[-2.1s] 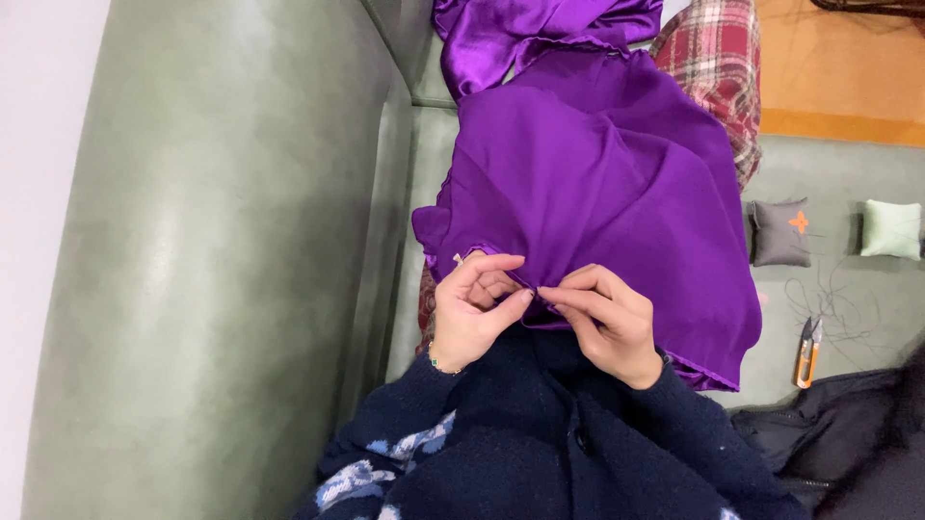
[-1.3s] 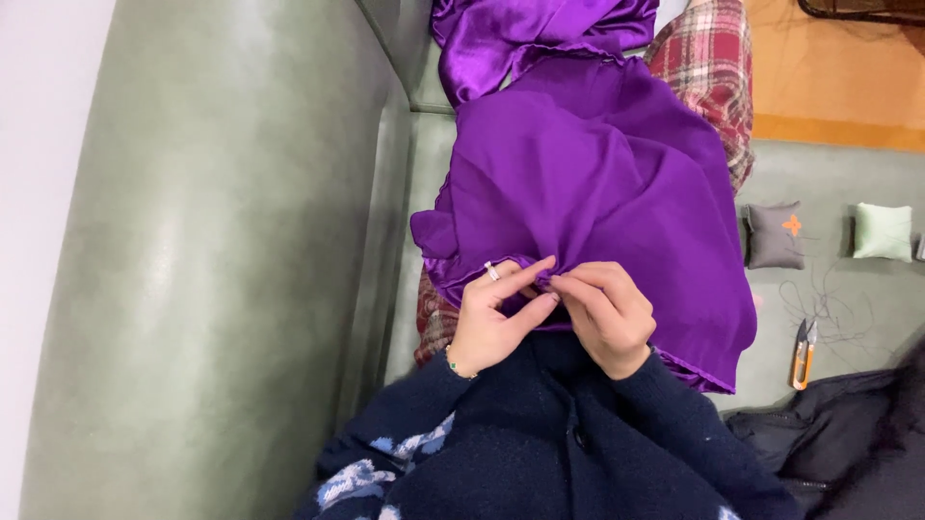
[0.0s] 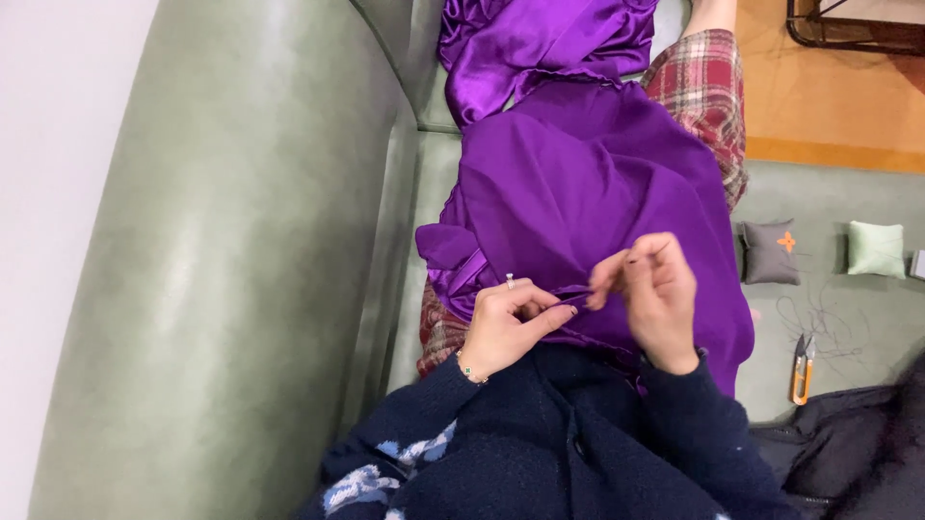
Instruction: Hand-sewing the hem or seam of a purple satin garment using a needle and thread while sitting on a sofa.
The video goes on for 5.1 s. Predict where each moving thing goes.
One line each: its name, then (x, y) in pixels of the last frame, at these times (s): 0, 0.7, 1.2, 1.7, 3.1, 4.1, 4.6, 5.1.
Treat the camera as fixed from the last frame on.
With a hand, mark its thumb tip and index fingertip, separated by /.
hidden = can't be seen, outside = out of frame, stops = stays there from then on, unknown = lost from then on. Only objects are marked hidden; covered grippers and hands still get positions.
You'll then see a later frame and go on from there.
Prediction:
sewing needle with thread: (633, 256) (791, 233) (774, 232) hidden (536, 292) (505, 289) (505, 294) (514, 294)
left hand: (569, 309)/(559, 303) (561, 300)/(549, 304) (541, 284)/(542, 275) (544, 290)/(548, 280) (487, 271)/(481, 251) (505, 292)/(492, 262) (505, 295)/(492, 263) (510, 299)/(492, 255)
right hand: (635, 250)/(636, 256) (812, 223)/(798, 226) (776, 229)/(790, 235) (788, 224)/(782, 233) (537, 288)/(537, 286) (519, 297)/(510, 287) (514, 299)/(509, 293) (517, 294)/(521, 291)

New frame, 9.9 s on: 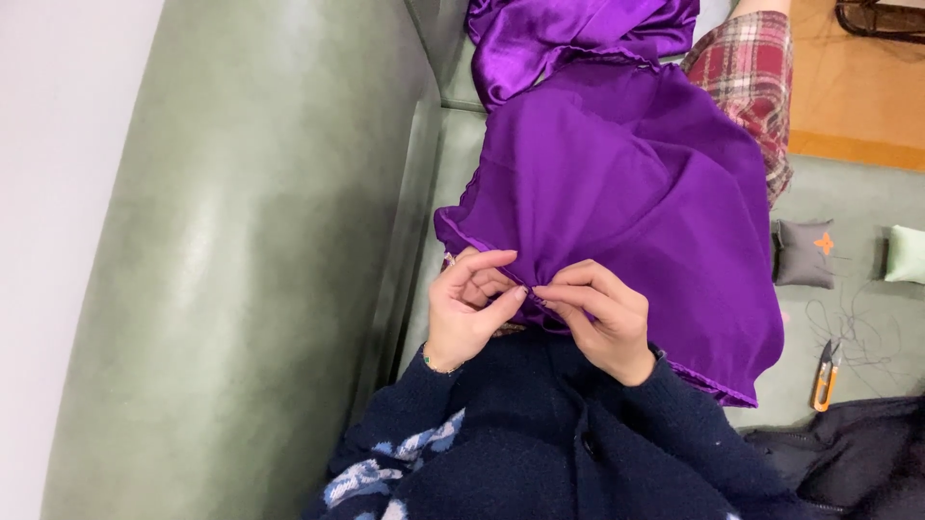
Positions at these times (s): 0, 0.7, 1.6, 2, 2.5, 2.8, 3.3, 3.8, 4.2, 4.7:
sewing needle with thread: (529, 290) (531, 290) (559, 271) (649, 232) (703, 220) (684, 243) (553, 300) (559, 290) (530, 269) (523, 274)
left hand: (523, 292)/(512, 251) (525, 292)/(513, 249) (546, 286)/(553, 263) (562, 302)/(558, 268) (561, 295)/(554, 291) (543, 277)/(537, 276) (508, 257)/(508, 250) (485, 255)/(468, 265) (506, 268)/(490, 236) (515, 276)/(498, 241)
right hand: (544, 292)/(538, 290) (546, 285)/(541, 289) (562, 266)/(564, 265) (654, 226)/(647, 233) (706, 216)/(712, 217) (689, 235)/(699, 244) (555, 290)/(558, 301) (563, 286)/(566, 293) (548, 271)/(539, 267) (546, 280)/(535, 274)

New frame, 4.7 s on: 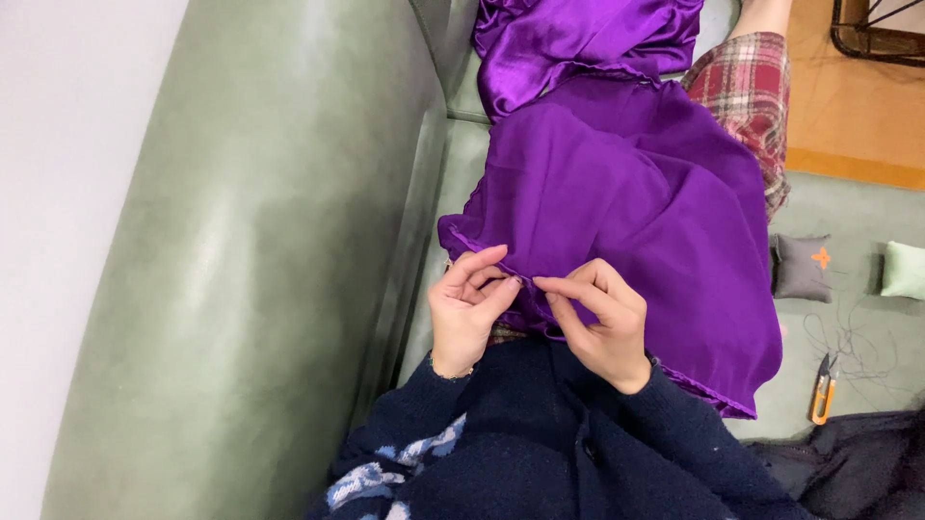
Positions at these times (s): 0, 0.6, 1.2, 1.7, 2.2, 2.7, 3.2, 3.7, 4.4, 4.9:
left hand: (519, 283)/(503, 248) (520, 288)/(504, 253) (524, 292)/(508, 255) (524, 296)/(509, 257) (530, 301)/(513, 253) (517, 291)/(506, 258) (521, 295)/(509, 255) (525, 301)/(511, 256) (515, 289)/(503, 254) (521, 295)/(508, 257)

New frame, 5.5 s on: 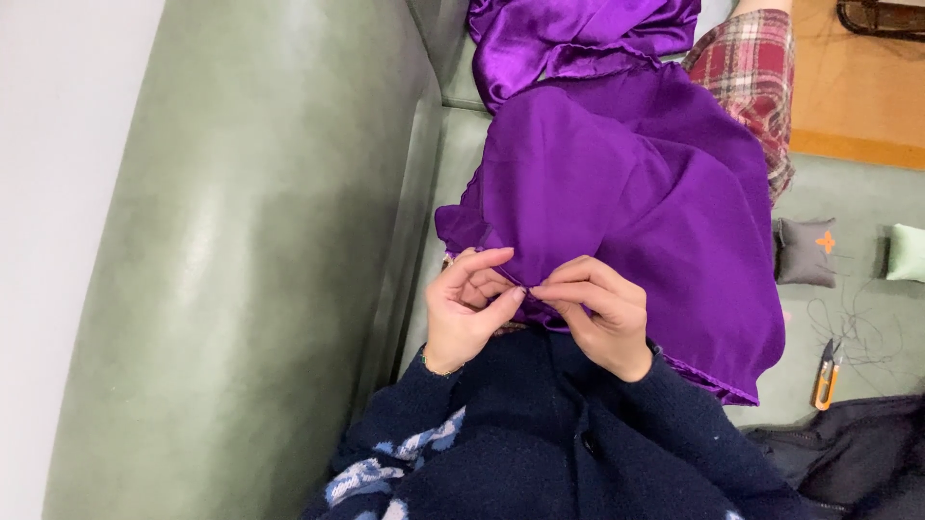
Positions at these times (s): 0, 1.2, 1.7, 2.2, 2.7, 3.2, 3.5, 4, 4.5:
sewing needle with thread: (528, 290) (518, 281) (521, 287) (527, 288) (543, 282) (555, 274) (649, 230) (636, 251) (676, 258)
left hand: (522, 292)/(508, 253) (511, 281)/(503, 253) (515, 287)/(507, 253) (520, 291)/(513, 254) (539, 282)/(535, 250) (547, 286)/(549, 255) (560, 290)/(560, 257) (572, 290)/(573, 285) (572, 296)/(568, 291)
right hand: (542, 288)/(537, 292) (541, 285)/(528, 282) (541, 287)/(531, 287) (545, 287)/(537, 289) (547, 269)/(548, 276) (560, 269)/(561, 268) (648, 228)/(650, 246) (637, 245)/(636, 261) (683, 248)/(677, 254)

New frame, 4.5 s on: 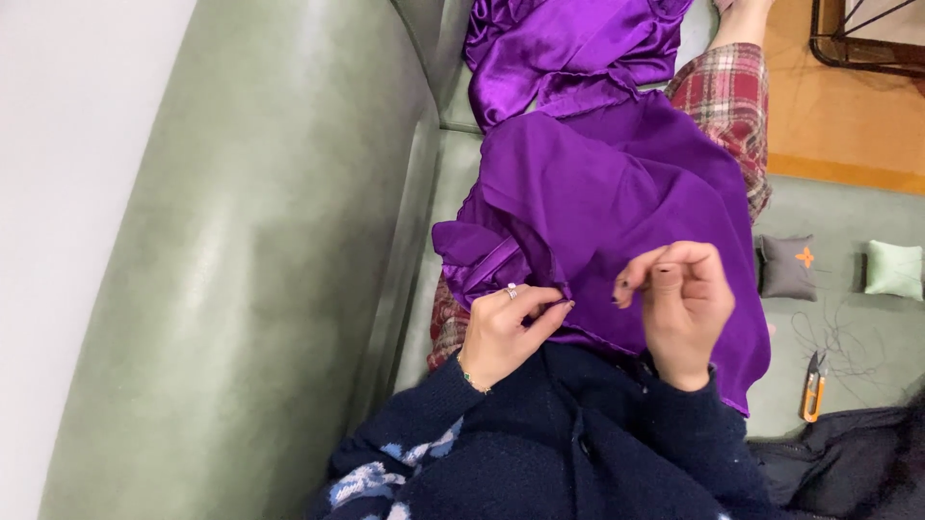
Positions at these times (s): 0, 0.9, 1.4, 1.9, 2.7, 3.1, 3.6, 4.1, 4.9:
sewing needle with thread: (662, 267) (571, 287) (536, 286) (527, 276) (525, 282) (527, 286) (526, 288) (535, 302) (567, 261)
left hand: (565, 304)/(560, 298) (528, 280)/(527, 275) (512, 277)/(505, 268) (515, 280)/(511, 257) (518, 285)/(511, 262) (521, 288)/(512, 267) (523, 293)/(515, 268) (526, 298)/(501, 238) (536, 292)/(514, 230)
right hand: (667, 257)/(663, 263) (582, 281)/(587, 283) (542, 284)/(540, 282) (540, 289)/(534, 276) (542, 292)/(534, 279) (536, 295)/(534, 284) (541, 292)/(535, 283) (530, 299)/(541, 293) (570, 252)/(567, 263)

